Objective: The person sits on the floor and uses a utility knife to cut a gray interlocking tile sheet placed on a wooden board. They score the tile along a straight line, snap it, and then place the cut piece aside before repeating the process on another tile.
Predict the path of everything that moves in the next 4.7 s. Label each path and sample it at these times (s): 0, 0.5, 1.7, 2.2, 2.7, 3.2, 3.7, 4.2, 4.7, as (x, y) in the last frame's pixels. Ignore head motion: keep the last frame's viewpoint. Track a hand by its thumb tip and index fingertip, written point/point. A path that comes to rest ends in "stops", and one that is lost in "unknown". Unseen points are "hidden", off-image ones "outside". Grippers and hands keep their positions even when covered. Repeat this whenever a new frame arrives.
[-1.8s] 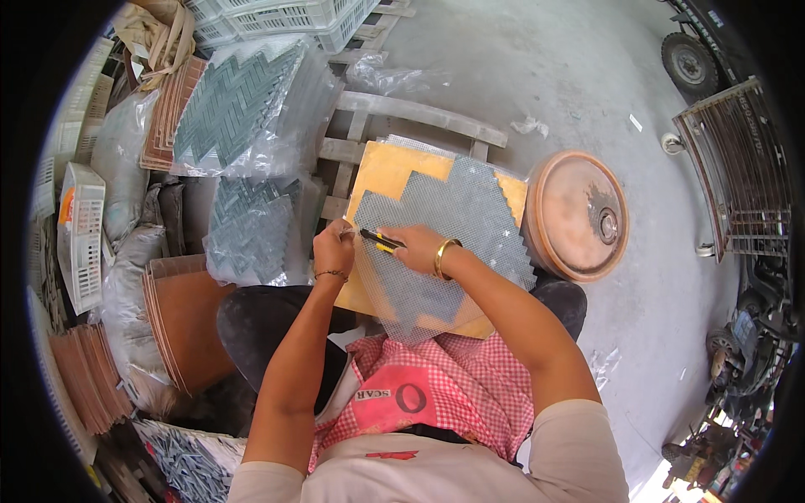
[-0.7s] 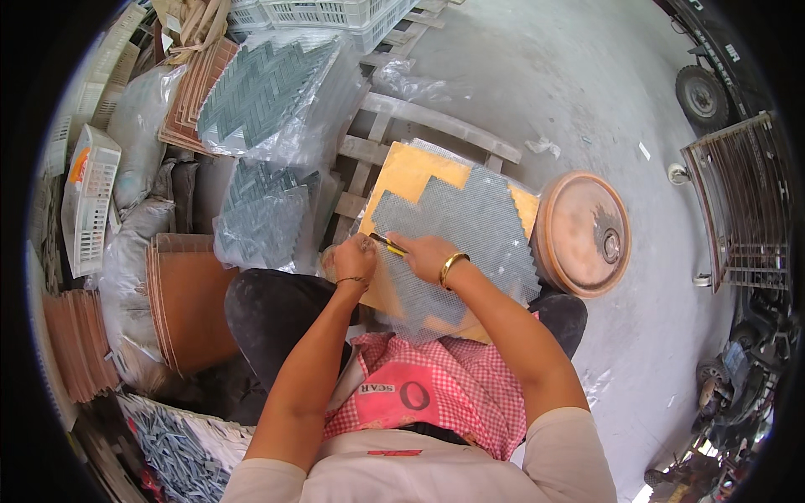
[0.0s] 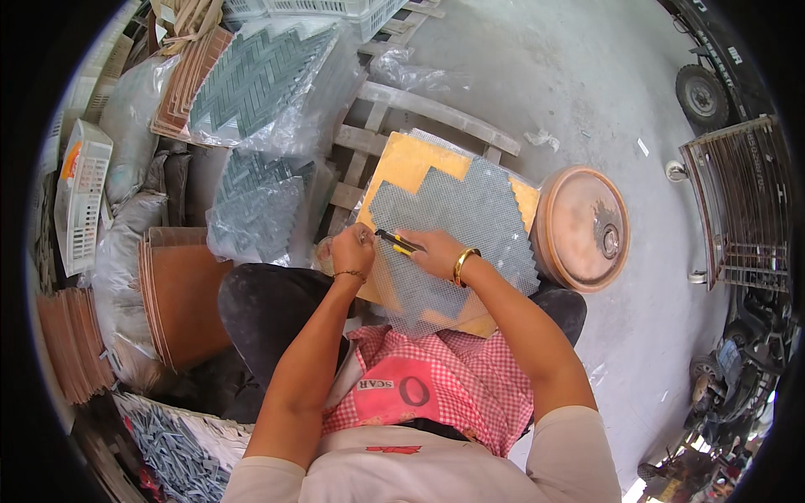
yellow and black utility knife: (398, 243) (394, 246) (426, 257) (387, 252) (376, 222) (388, 232) (382, 231) (379, 232) (379, 240)
gray mesh-backed tile sheet: (448, 240) (448, 241) (446, 239) (444, 241) (438, 228) (438, 227) (436, 229) stops
left hand: (370, 236)/(368, 236) (369, 234)/(367, 232) (366, 251)/(358, 249) (367, 259)/(359, 253) (354, 219)/(349, 213) (356, 221)/(355, 214) (355, 222)/(357, 215) (346, 218)/(347, 213) (352, 231)/(345, 223)
right hand: (412, 253)/(396, 231) (408, 255)/(391, 232) (432, 267)/(421, 238) (405, 264)/(389, 239) (390, 235)/(380, 211) (406, 245)/(393, 220) (395, 246)/(384, 221) (395, 247)/(384, 222) (393, 254)/(384, 228)

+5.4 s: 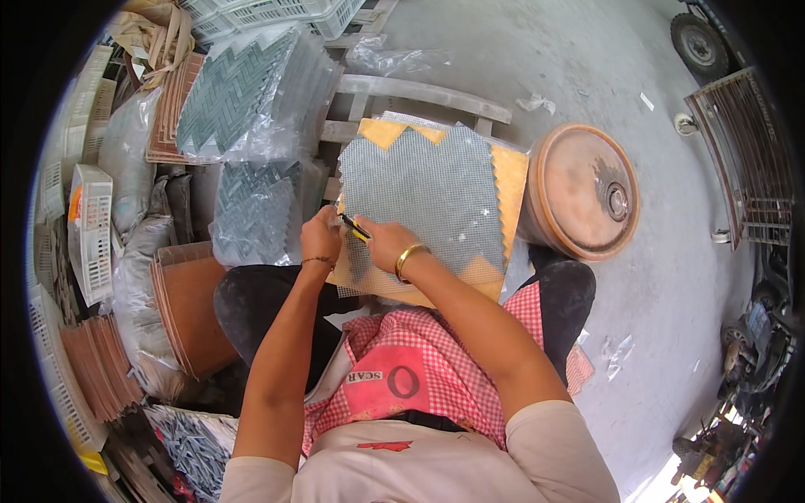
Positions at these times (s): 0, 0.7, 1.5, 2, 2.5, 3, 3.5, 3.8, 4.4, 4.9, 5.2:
yellow and black utility knife: (356, 229) (361, 237) (357, 234) (354, 241) (366, 260) (367, 259) (352, 253) (355, 261) stops
bunch of white mesh trimmings: (336, 221) (335, 225) (331, 234) (330, 235) (328, 234) (317, 232) (329, 246) (333, 251) stops
left hand: (337, 225)/(334, 216) (336, 226)/(334, 218) (335, 238)/(329, 232) (333, 236)/(328, 228) (330, 235)/(326, 228) (330, 240)/(319, 230) (339, 255)/(332, 248) (340, 255)/(333, 248) (336, 259)/(331, 248) (337, 254)/(334, 253) (339, 254)/(338, 253)
right hand: (374, 242)/(363, 218) (377, 252)/(365, 229) (371, 245)/(358, 219) (371, 253)/(357, 229) (379, 271)/(369, 246) (383, 268)/(368, 242) (368, 265)/(354, 240) (369, 273)/(355, 248) (373, 283)/(362, 257) stops

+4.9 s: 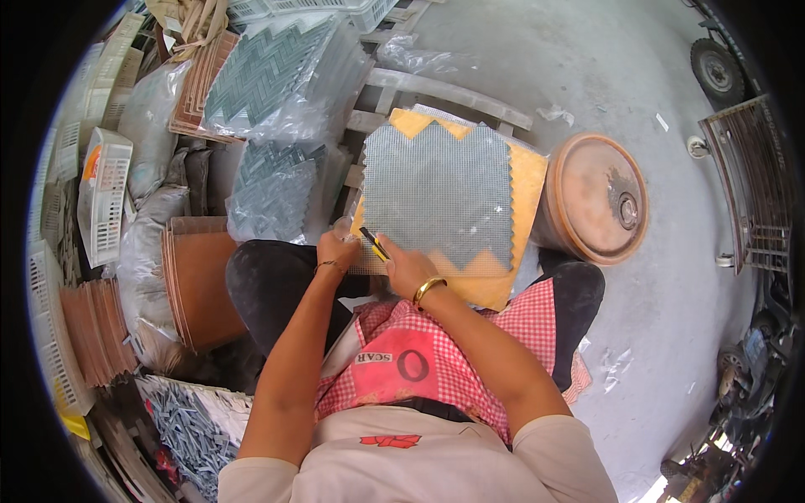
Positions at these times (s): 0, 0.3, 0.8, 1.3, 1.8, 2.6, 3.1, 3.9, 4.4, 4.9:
yellow and black utility knife: (376, 245) (373, 248) (374, 253) (373, 253) (375, 258) (375, 270) (416, 156) (524, 197) (405, 191) (398, 194)
gray mesh-backed tile sheet: (436, 199) (437, 198) (438, 200) (438, 197) (437, 199) (435, 201) (425, 196) (472, 218) stops
left hand: (354, 239)/(350, 238) (357, 238)/(355, 238) (356, 239)/(354, 237) (352, 239)/(352, 240) (355, 251)/(348, 245) (354, 250)/(351, 248) (370, 266)/(361, 264) (380, 182)/(384, 181) (381, 187)/(381, 189) (381, 188)/(379, 188)
right hand: (390, 263)/(382, 233) (391, 266)/(379, 239) (387, 270)/(378, 240) (386, 269)/(375, 245) (389, 271)/(377, 245) (386, 283)/(377, 259) (428, 181)/(429, 157) (513, 223)/(529, 212) (418, 207)/(408, 177) (423, 206)/(402, 185)

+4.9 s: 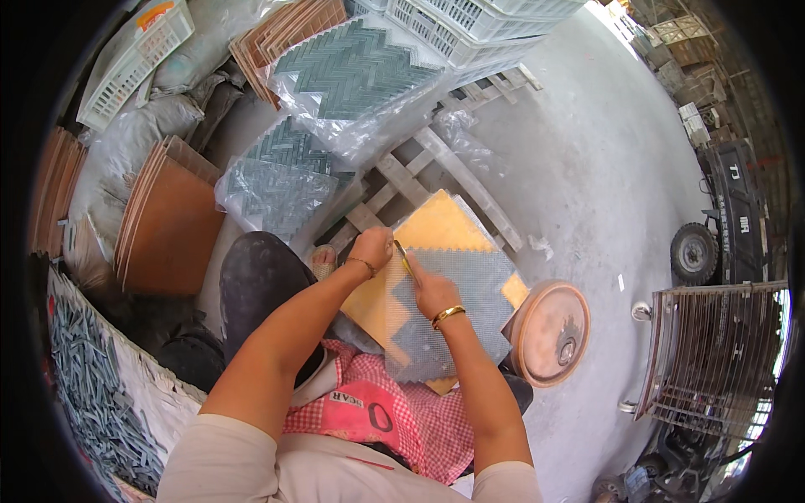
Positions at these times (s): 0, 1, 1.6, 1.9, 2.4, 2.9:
right hand: (420, 281)/(412, 254) (430, 281)/(418, 255) (430, 277)/(415, 252) stops

